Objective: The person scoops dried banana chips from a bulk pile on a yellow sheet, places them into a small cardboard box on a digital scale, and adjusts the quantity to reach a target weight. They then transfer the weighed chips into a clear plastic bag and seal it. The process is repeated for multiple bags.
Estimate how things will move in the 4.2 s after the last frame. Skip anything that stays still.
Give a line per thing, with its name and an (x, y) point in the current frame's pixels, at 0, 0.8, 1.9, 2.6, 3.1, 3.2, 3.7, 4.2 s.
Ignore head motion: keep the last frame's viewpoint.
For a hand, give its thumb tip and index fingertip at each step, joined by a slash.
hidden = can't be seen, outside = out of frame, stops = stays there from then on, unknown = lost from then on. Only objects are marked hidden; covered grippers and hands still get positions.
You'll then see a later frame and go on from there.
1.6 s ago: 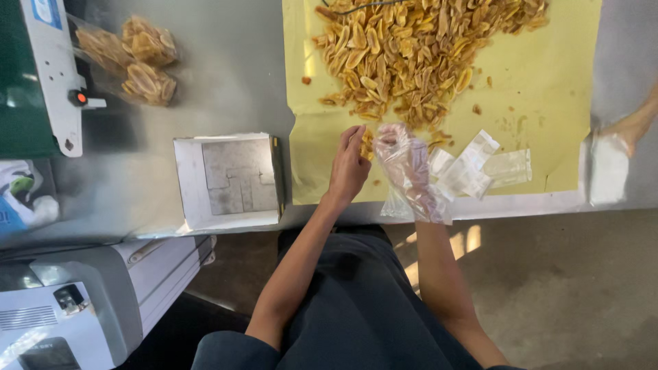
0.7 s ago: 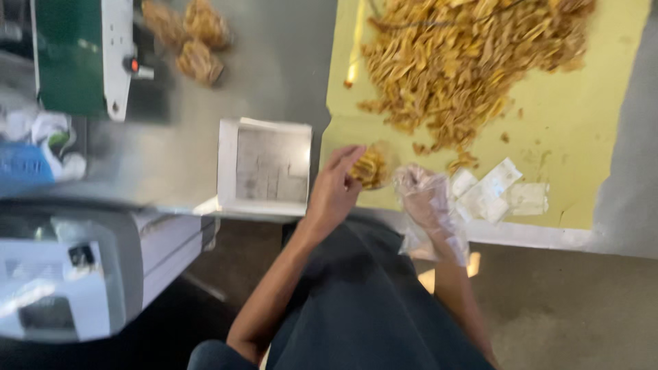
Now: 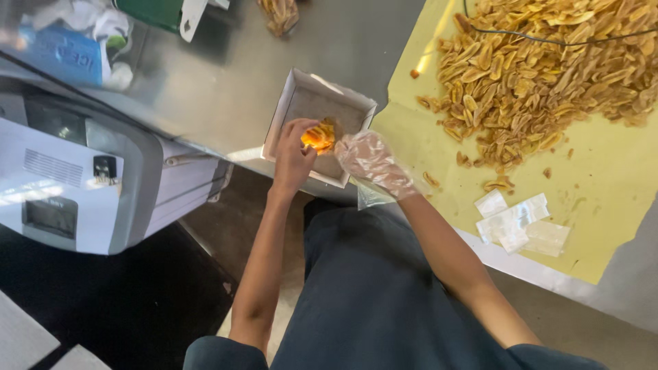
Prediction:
clear bag filled with banana chips: (321, 137) (307, 127) (307, 130) (325, 140) (331, 136) (332, 140) (330, 131) (310, 129)
long banana chip: hidden hidden hidden hidden hidden hidden (315, 144) (451, 107)
left hand: (310, 146)/(317, 120) (295, 138)/(289, 117) (290, 156)/(278, 145) (326, 176)/(333, 162) (334, 181)/(336, 169) (335, 182)/(335, 168) (311, 183)/(308, 163) (248, 222)/(234, 208)
right hand: (340, 142)/(348, 145) (447, 152)/(447, 150) (436, 154)/(441, 158) (353, 164)/(352, 157) (314, 147)/(309, 139) (316, 150)/(308, 143) (309, 153)/(306, 137) (456, 113)/(462, 100)

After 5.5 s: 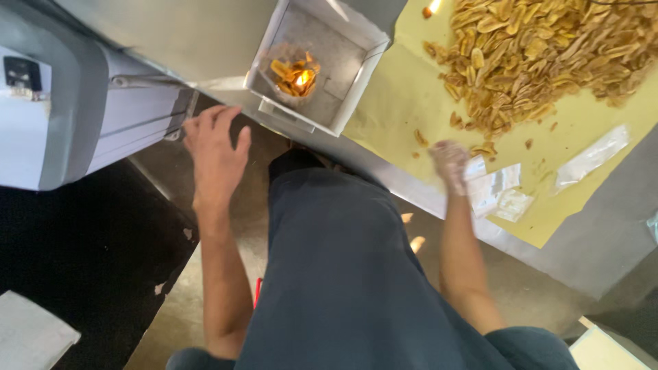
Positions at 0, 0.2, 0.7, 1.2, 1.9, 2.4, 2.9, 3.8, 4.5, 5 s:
clear bag filled with banana chips: (294, 76) (294, 76) (294, 76) (294, 76) (294, 76) (294, 76) (294, 76) (294, 76) (266, 104) (251, 98)
small banana chip piece: hidden hidden hidden hidden (408, 110) (264, 109) hidden hidden hidden hidden
left hand: (248, 133)/(239, 110) (236, 154)/(228, 133) (246, 167)/(238, 149) (250, 177)/(241, 158) (240, 176)/(230, 159) (209, 202)/(195, 187) (196, 199)/(185, 186) (190, 149)/(181, 133) (258, 101)/(258, 92) (280, 116)/(271, 112)
right hand: (446, 137)/(457, 143) (411, 153)/(420, 150) (418, 139)/(424, 137) (441, 129)/(458, 120) (406, 118)/(411, 118) (277, 111)/(266, 106) (245, 90)/(242, 84) (359, 119)/(361, 114) (406, 168)/(409, 164) (405, 166)/(411, 161)

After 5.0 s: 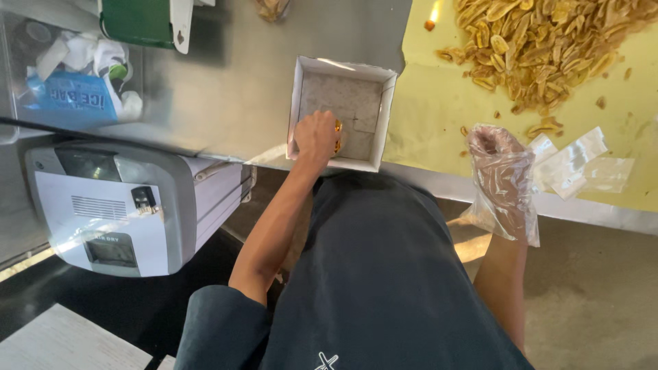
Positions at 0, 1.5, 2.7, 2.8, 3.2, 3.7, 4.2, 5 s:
left hand: (335, 132)/(326, 132) (314, 123)/(310, 115) (304, 118)/(304, 106) (291, 120)/(287, 110) (313, 147)/(305, 131) (309, 116)/(311, 118) (320, 128)/(317, 127) (292, 102)/(298, 98)
right hand: (472, 140)/(477, 134) (372, 133)/(371, 128) (540, 82)/(518, 76) (524, 107)/(512, 102) (472, 138)/(465, 136) (472, 144)/(466, 141) (477, 148)/(471, 145) (472, 145)/(464, 143)

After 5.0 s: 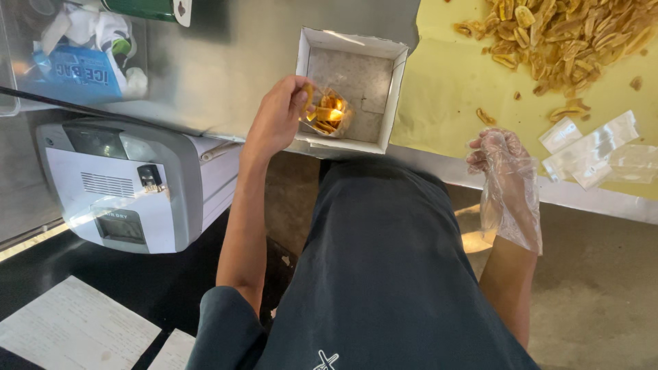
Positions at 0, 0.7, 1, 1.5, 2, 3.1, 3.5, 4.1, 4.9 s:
clear bag filled with banana chips: (328, 112) (328, 112) (328, 112) (328, 112) (328, 112) (322, 63) outside outside outside
small banana chip piece: (307, 96) (314, 101) (314, 106) (312, 103) (296, 76) hidden hidden hidden hidden
left hand: (305, 91)/(310, 87) (307, 98)/(311, 92) (314, 111)/(316, 97) (308, 103)/(308, 94) (300, 79)/(295, 71) (295, 70)/(301, 66) outside outside (528, 144)/(522, 114)
right hand: (491, 138)/(483, 136) (489, 139)/(483, 137) (489, 140)/(482, 138) (488, 141)/(481, 139) (489, 141)/(484, 138) (490, 146)/(485, 143) (491, 155)/(487, 152) (470, 166)/(467, 163) (526, 231)/(516, 227)

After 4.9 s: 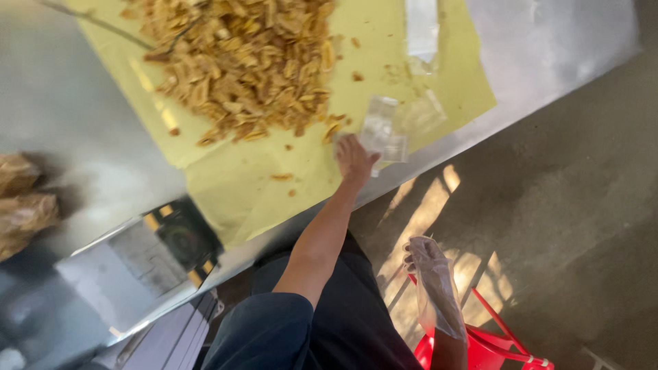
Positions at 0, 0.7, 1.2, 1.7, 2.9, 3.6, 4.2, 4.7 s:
clear plastic bag: (377, 128) (381, 138) (421, 164) (407, 253) (379, 265) (354, 224) (303, 190) (285, 153)
left hand: (377, 154)/(353, 137) (358, 166)/(342, 149) (372, 190)/(371, 178) (359, 200)/(365, 195) (358, 193)/(345, 189) (321, 191)/(324, 168) (346, 202)/(353, 166) (344, 203)/(362, 173)
right hand: (413, 244)/(410, 241) (414, 205)/(408, 203) (403, 183)/(401, 175) (389, 197)/(391, 196) (358, 219)/(365, 187) (376, 179)/(367, 172) (358, 187)/(348, 159) (346, 162)/(334, 148)

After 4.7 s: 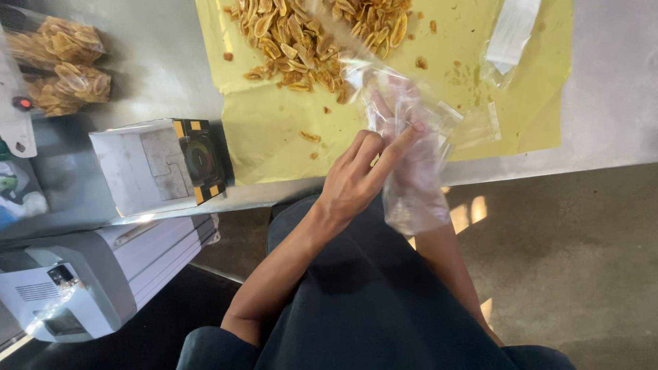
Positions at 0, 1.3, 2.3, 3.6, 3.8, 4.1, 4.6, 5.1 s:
clear plastic bag: (355, 67) (376, 125) (285, 136) (323, 55) (325, 58) (327, 56) (328, 67) (343, 42)
handful of banana chips: hidden hidden (372, 80) (321, 37) (312, 42) hidden hidden hidden
handful of banana chips: hidden hidden hidden hidden hidden hidden (380, 12) outside
left hand: (384, 158)/(415, 126) (362, 155)/(365, 142) (279, 155)/(280, 126) (321, 73)/(306, 37) (323, 76)/(308, 43) (321, 78)/(312, 46) (325, 87)/(315, 53) (339, 68)/(325, 30)
right hand: (399, 130)/(392, 113) (365, 119)/(372, 93) (356, 87)/(389, 62) (316, 47)/(320, 27) (311, 58)/(309, 35) (378, 38)/(389, 22) outside/(404, 1) outside

